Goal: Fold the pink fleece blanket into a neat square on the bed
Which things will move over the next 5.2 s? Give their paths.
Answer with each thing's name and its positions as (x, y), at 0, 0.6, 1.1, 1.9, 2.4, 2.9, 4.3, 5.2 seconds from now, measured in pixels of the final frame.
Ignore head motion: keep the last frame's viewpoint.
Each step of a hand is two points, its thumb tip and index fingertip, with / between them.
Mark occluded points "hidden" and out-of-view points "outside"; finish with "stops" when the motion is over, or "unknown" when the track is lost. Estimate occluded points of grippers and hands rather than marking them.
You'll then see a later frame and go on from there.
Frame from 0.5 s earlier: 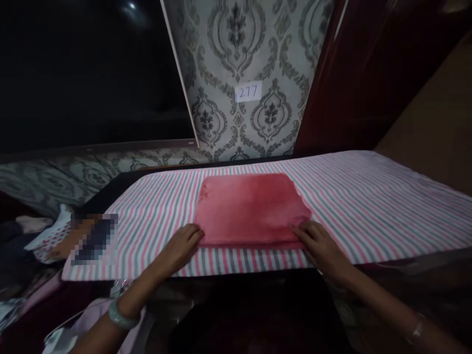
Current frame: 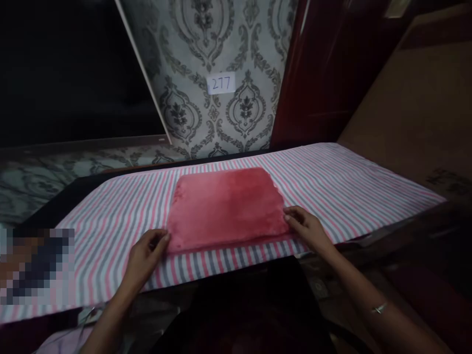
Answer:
left hand: (172, 234)/(169, 236) (175, 232)/(171, 236) (164, 240)/(171, 242) (174, 204)/(171, 211) (185, 176)/(182, 181) (185, 187)/(181, 193) (150, 245)/(149, 245) (164, 246)/(160, 242)
right hand: (285, 215)/(283, 212) (289, 220)/(285, 220) (289, 223)/(286, 218) (272, 204)/(269, 195) (255, 176)/(257, 172) (264, 188)/(267, 187) (287, 218)/(290, 219) (287, 224)/(284, 221)

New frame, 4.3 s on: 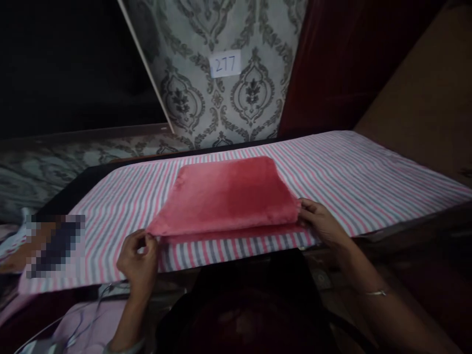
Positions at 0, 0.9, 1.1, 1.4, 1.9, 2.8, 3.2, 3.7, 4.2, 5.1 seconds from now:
left hand: (152, 234)/(151, 233) (165, 235)/(163, 230) (169, 235)/(168, 229) (167, 231)/(166, 229) (215, 209)/(204, 187) (208, 206)/(201, 189) (216, 162)/(209, 156) (208, 166)/(201, 168) (203, 163)/(201, 158) (244, 178)/(240, 165)
right hand: (291, 210)/(294, 211) (291, 216)/(288, 213) (290, 218)/(289, 217) (292, 217)/(292, 216) (245, 209)/(247, 187) (251, 199)/(250, 182) (232, 159)/(237, 154) (234, 165)/(239, 165) (247, 153)/(243, 148) (261, 159)/(258, 160)

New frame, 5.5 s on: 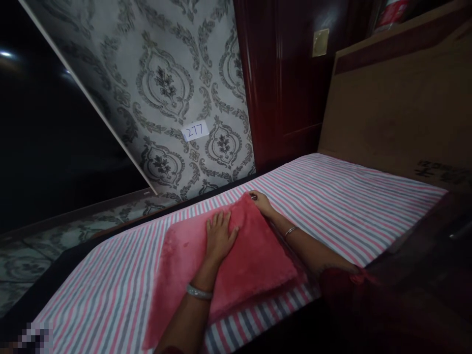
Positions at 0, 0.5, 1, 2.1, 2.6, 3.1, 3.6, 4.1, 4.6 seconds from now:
left hand: (235, 227)/(229, 213) (235, 227)/(229, 213) (234, 228)/(229, 213) (203, 216)/(203, 215) (181, 225)/(175, 225) (174, 228)/(175, 225) (178, 217)/(175, 219) (231, 235)/(226, 217) unknown
right hand: (247, 200)/(244, 197) (247, 200)/(247, 196) (245, 202)/(243, 201) (249, 200)/(248, 200) (249, 201)/(248, 199) (253, 198)/(252, 198) (252, 198)/(253, 198) (250, 198)/(251, 205) (249, 212)/(253, 211)

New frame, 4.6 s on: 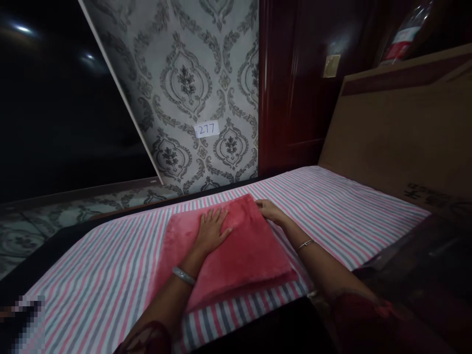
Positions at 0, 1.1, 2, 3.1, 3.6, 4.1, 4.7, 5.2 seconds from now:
pink fleece blanket: (218, 246) (219, 246) (219, 251) (222, 248) (230, 252) (224, 247) (229, 250) (221, 262)
right hand: (251, 210)/(254, 210) (266, 238)/(269, 237) (283, 265)/(284, 261) (270, 282)/(262, 254) (290, 289)/(276, 264) (280, 244)/(270, 222) (254, 190)/(254, 191) (263, 211)/(258, 219)

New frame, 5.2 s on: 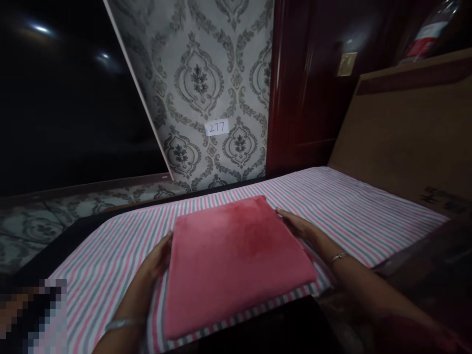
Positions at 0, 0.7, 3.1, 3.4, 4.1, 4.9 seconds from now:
pink fleece blanket: (230, 256) (236, 233) hidden hidden hidden hidden
left hand: (179, 232)/(185, 232) (184, 198)/(181, 180) outside outside unknown
right hand: (273, 209)/(267, 216) (284, 220)/(287, 199) unknown

